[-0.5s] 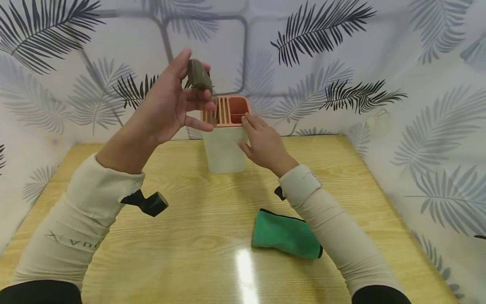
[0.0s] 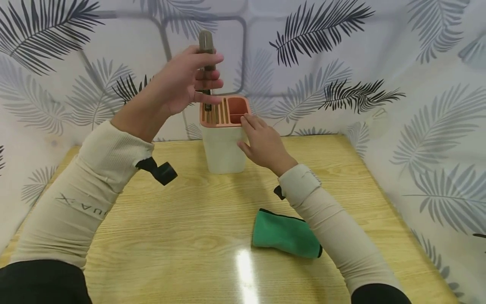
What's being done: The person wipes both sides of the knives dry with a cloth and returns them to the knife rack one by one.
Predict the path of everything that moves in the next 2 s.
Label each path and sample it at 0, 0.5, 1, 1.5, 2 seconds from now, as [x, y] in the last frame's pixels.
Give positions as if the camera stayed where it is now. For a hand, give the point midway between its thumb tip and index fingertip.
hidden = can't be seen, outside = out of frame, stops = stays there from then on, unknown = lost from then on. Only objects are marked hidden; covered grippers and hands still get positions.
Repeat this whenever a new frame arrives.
knife with olive-green handle: [208, 64] [213, 71] [215, 81] [217, 87] [217, 90]
left hand: [223, 65] [225, 65] [226, 75] [228, 85] [225, 94]

